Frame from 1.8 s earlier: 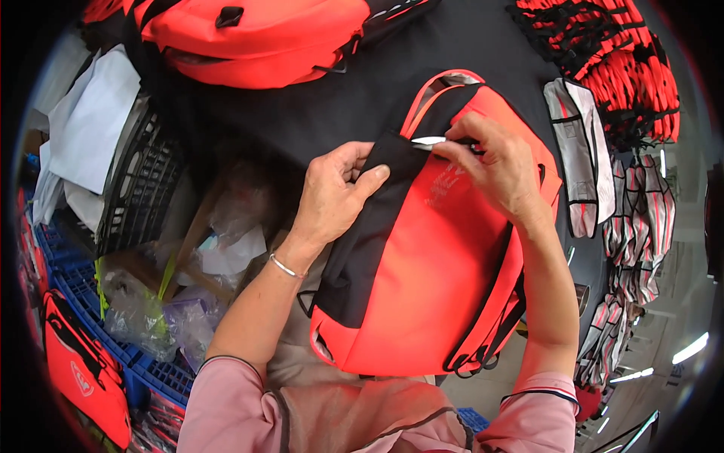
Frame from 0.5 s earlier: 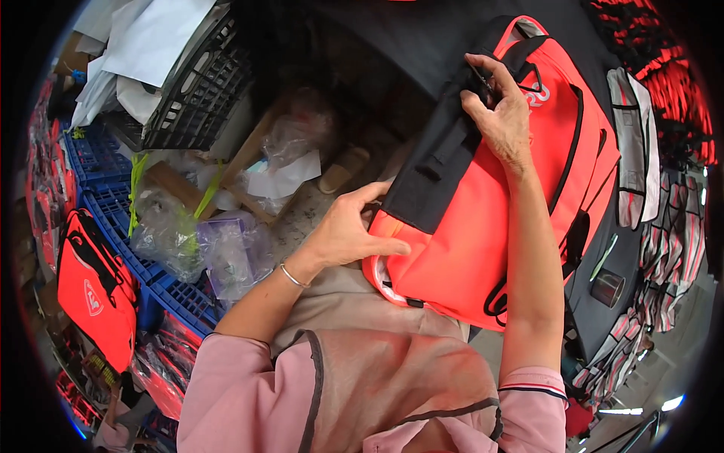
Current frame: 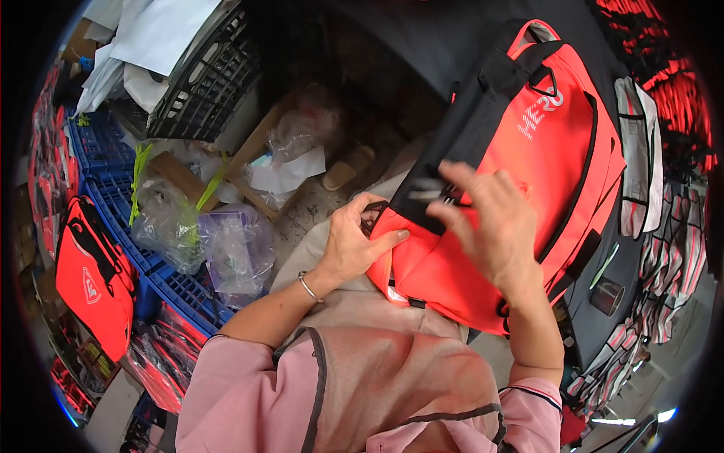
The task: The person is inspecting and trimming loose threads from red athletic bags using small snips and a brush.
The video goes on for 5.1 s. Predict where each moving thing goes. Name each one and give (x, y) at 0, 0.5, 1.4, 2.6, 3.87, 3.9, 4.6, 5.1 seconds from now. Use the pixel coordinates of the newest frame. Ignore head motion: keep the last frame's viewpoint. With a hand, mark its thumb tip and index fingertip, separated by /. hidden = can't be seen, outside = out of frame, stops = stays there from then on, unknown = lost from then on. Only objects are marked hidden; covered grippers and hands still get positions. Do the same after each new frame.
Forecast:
red and black HERO backpack: (509, 187) (513, 178) (512, 182) (510, 185) (521, 178) (521, 178) (521, 184) (508, 170)
small thread snips: (439, 191) (411, 210) (413, 213) (467, 200) (500, 174) (499, 173) (487, 170) (614, 266)
left hand: (404, 234)/(390, 208) (407, 234)/(394, 208) (408, 235)/(395, 211) (406, 231)/(391, 192) (437, 112)/(439, 119) (437, 111)/(440, 119) (429, 106)/(431, 114) (434, 52)/(447, 29)
right hand: (441, 202)/(454, 168) (432, 223)/(436, 214) (435, 223)/(443, 215) (468, 205)/(482, 195) (480, 166)/(482, 164) (481, 165)/(482, 164) (471, 157)/(469, 156) (615, 252)/(603, 249)

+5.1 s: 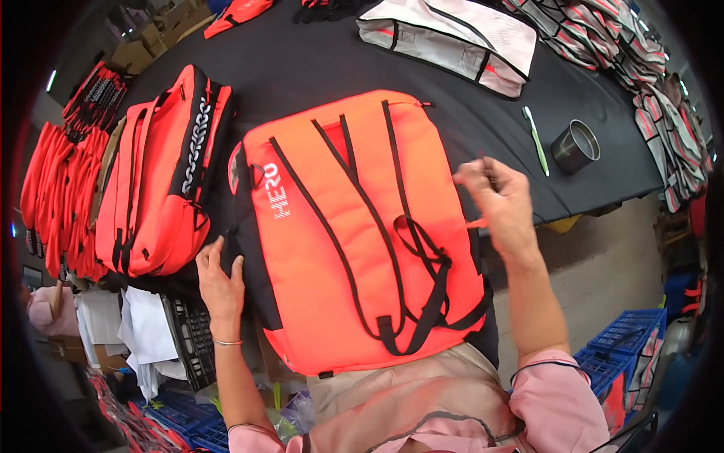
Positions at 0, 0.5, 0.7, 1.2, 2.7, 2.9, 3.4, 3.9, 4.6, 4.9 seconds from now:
red and black HERO backpack: (356, 232) (359, 228) (355, 226) (355, 230) (391, 249) (372, 255) (374, 245) (378, 242) (377, 241) (375, 235)
small thread snips: (486, 174) (423, 214) (452, 199) (454, 202) (441, 123) (435, 132) (392, 126) (374, 137) (389, 135) (413, 121)
left hand: (235, 255)/(222, 241) (354, 211)/(381, 190) (357, 185)/(378, 163) (320, 47)/(279, 17) (388, 128)/(375, 134) (377, 134)/(371, 148) (364, 147)/(364, 146) (365, 146)/(365, 148) (363, 144)/(363, 148) (370, 137)/(354, 159)
right hand: (465, 170)/(458, 184) (414, 210)/(420, 215) (431, 201)/(438, 221) (435, 202)/(427, 219) (434, 123)/(441, 119) (423, 130)/(426, 122) (390, 133)/(395, 119) (381, 139)/(388, 131) (394, 134)/(402, 126) (411, 125)/(422, 117)

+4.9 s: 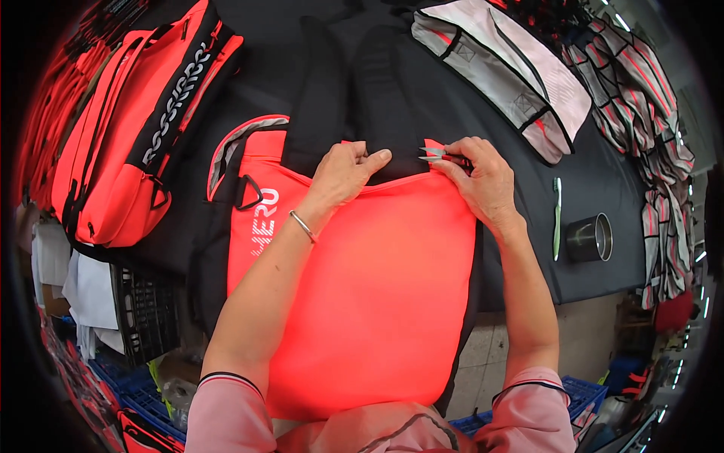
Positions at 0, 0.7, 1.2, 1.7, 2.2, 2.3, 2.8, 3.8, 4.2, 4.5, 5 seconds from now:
small thread snips: (443, 156) (468, 157) (463, 160) (464, 160) (465, 161) (450, 155) (431, 157) (434, 166) (460, 146) (493, 140) (468, 166)
left hand: (386, 153)/(358, 173) (411, 168)/(407, 149) (406, 144)/(396, 140) (421, 157)/(420, 147) (401, 170)/(399, 173) (404, 180)/(399, 175) (392, 174)/(372, 151) (393, 176)/(376, 153) (446, 244)/(438, 205) (445, 246)/(441, 211) (442, 246)/(439, 212)
right hand: (440, 160)/(455, 155) (459, 154)/(463, 157) (456, 155)/(459, 159) (457, 154)/(460, 157) (455, 157)/(459, 158) (444, 159)/(453, 156) (432, 164)/(446, 158) (436, 166)/(450, 160) (438, 168)/(460, 147) (475, 142)/(484, 139) (455, 177)/(465, 167)

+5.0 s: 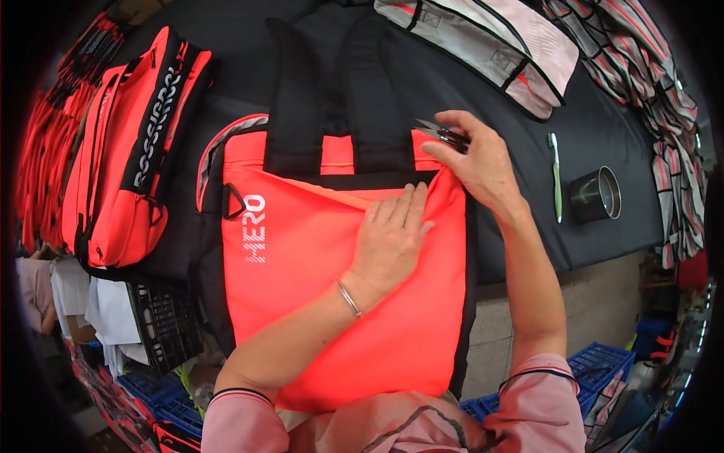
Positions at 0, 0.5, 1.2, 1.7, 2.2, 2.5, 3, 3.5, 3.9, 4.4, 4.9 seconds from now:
red and black HERO backpack: (348, 270) (351, 267) (353, 265) (352, 267) (343, 268) (344, 268) (336, 277) (337, 278) (333, 275) (329, 280) (343, 273)
small thread snips: (443, 134) (454, 161) (416, 163) (401, 167) (405, 160) (376, 188) (352, 241) (354, 238) (357, 232) (398, 210) (363, 191)
left hand: (428, 220)/(419, 186) (406, 171)/(402, 160) (393, 165)/(388, 168) (415, 238)/(416, 230) (424, 327)/(417, 314) (301, 168)/(290, 177) (307, 186)/(302, 176) (286, 182)/(284, 182) (310, 182)/(307, 176) (318, 173)/(312, 171) (332, 174)/(330, 178)
right hand: (430, 147)/(441, 135) (443, 163)/(458, 153) (420, 168)/(435, 155) (403, 173)/(419, 158) (398, 172)/(415, 151) (371, 194)/(382, 163) (362, 237)/(369, 223) (366, 235)/(362, 214) (364, 234)/(365, 212) (402, 207)/(382, 183) (375, 136)/(364, 123)

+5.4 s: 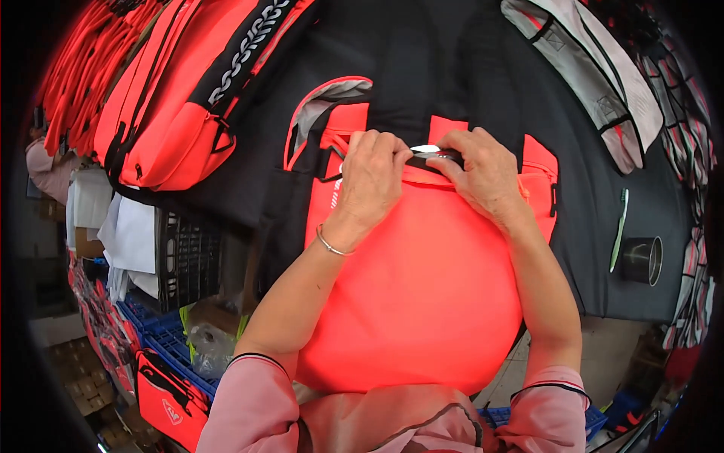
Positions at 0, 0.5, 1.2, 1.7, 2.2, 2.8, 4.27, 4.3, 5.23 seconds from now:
red and black HERO backpack: (413, 249) (413, 251) (403, 251) (406, 252) (403, 256) (404, 257) (402, 254) (402, 255) (395, 257)
small thread snips: (433, 152) (430, 155) (439, 143) (434, 147) (424, 183) (426, 186) (373, 151) (373, 152) (424, 140)
left hand: (403, 153)/(399, 153) (400, 149)/(395, 150) (360, 149)/(353, 122) (356, 132)/(355, 127) (362, 156)/(359, 146) (344, 150)/(340, 145) (351, 155)/(350, 150) (351, 155)/(349, 150) (274, 154)/(271, 153)
right hand: (435, 161)/(448, 148) (432, 160)/(445, 152) (429, 152)/(448, 135) (425, 155)/(446, 143) (412, 202)/(431, 171) (416, 203)/(434, 175) (375, 160)/(389, 143) (375, 160)/(388, 144) (407, 161)/(425, 127)

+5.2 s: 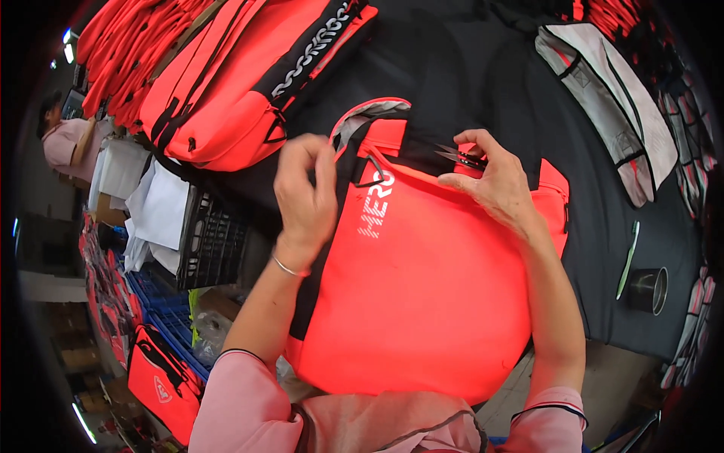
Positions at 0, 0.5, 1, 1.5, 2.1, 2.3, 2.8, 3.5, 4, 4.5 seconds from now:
red and black HERO backpack: (424, 260) (412, 258) (401, 288) (400, 296) (395, 287) (394, 295) (403, 298) (424, 280) (435, 271) (438, 268)
small thread snips: (462, 157) (421, 154) (471, 165) (340, 130) (415, 204) (357, 244) (363, 225) (380, 232) (577, 230) (561, 176)
left hand: (330, 150)/(326, 149) (354, 183)/(322, 144) (355, 236)/(378, 184) (377, 214)/(370, 198) (313, 236)/(332, 229) (319, 330)/(315, 284) (349, 339)/(318, 294) (337, 337)/(318, 303) (294, 283)/(281, 252) (506, 223)/(520, 191)
right hand: (445, 174)/(463, 146) (413, 162)/(419, 158) (440, 170)/(452, 174) (318, 147)/(356, 179) (382, 198)/(413, 216) (325, 234)/(370, 244) (343, 230)/(374, 246) (354, 232)/(367, 244) (564, 229)/(559, 236) (557, 177)/(558, 183)

